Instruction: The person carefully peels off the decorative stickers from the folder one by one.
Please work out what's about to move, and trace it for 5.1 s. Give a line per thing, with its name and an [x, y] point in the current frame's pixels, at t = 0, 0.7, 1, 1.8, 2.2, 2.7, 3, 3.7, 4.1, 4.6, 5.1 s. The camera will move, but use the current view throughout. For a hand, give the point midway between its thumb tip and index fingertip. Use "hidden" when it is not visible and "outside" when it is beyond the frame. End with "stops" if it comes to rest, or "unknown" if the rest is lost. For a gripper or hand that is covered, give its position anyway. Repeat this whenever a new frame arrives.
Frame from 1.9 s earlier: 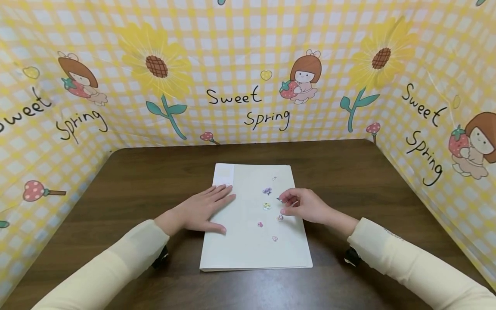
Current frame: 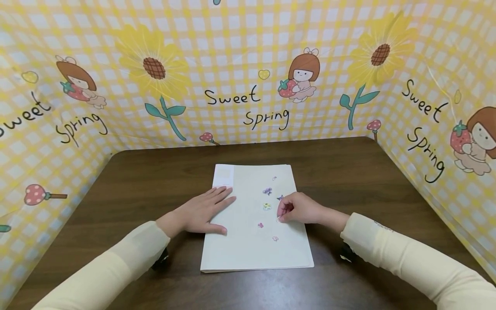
small pink sticker: [279, 218] [280, 209] [283, 200] [298, 174] [304, 164] stops
right hand: [271, 218] [273, 213] [277, 202] [290, 175] [295, 163] [296, 157] [296, 158] [296, 160] stops

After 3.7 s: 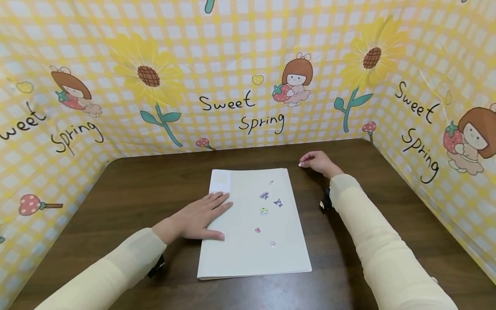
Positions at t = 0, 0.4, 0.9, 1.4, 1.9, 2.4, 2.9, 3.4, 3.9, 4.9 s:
right hand: [292, 164] [292, 165] [292, 165] [291, 165] [287, 167] [279, 175] [272, 184] [269, 199] [269, 202] [269, 204]

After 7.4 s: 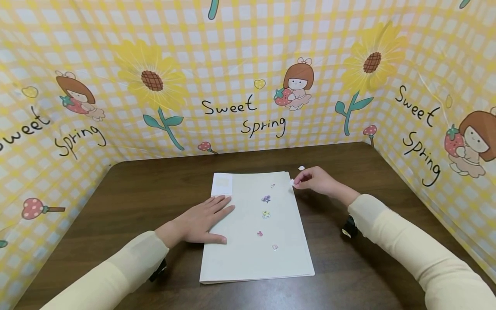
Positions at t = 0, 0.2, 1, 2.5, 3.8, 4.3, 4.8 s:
dark purple cartoon sticker: [293, 183] [299, 176] [311, 164] [312, 167] stops
right hand: [286, 185] [292, 178] [301, 166] stops

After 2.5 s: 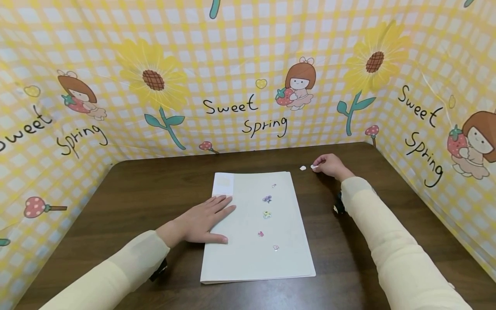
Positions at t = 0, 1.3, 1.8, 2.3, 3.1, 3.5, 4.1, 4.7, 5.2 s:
right hand: [305, 168] [304, 168] [305, 168] [305, 165] [285, 169] [275, 173] [264, 181] [263, 185] [263, 185]

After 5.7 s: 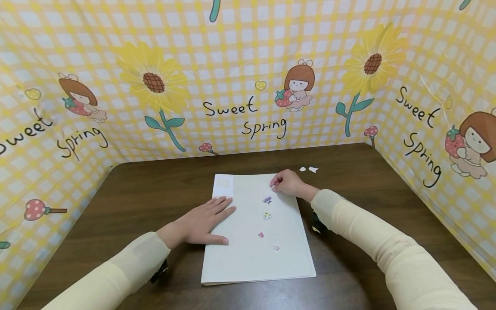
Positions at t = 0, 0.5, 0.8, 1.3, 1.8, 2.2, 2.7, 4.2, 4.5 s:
tiny pale pink sticker: [273, 187] [273, 187] [273, 187] [277, 183] [282, 178] [290, 174] hidden [326, 169] [325, 169]
right hand: [263, 188] [264, 188] [264, 187] [268, 181] [274, 178] [282, 174] [296, 169] [316, 168] [315, 169]

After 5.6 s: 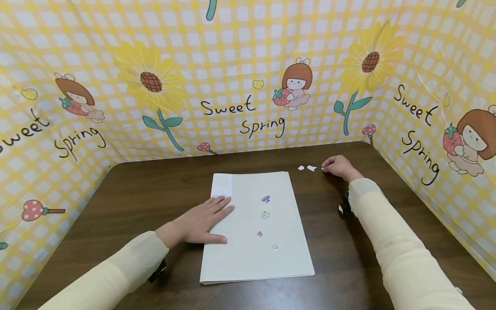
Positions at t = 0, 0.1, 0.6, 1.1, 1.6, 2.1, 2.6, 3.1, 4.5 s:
right hand: [313, 168] [313, 169] [313, 168] [313, 167] [307, 165] [291, 168] [273, 177] [259, 192] [257, 200]

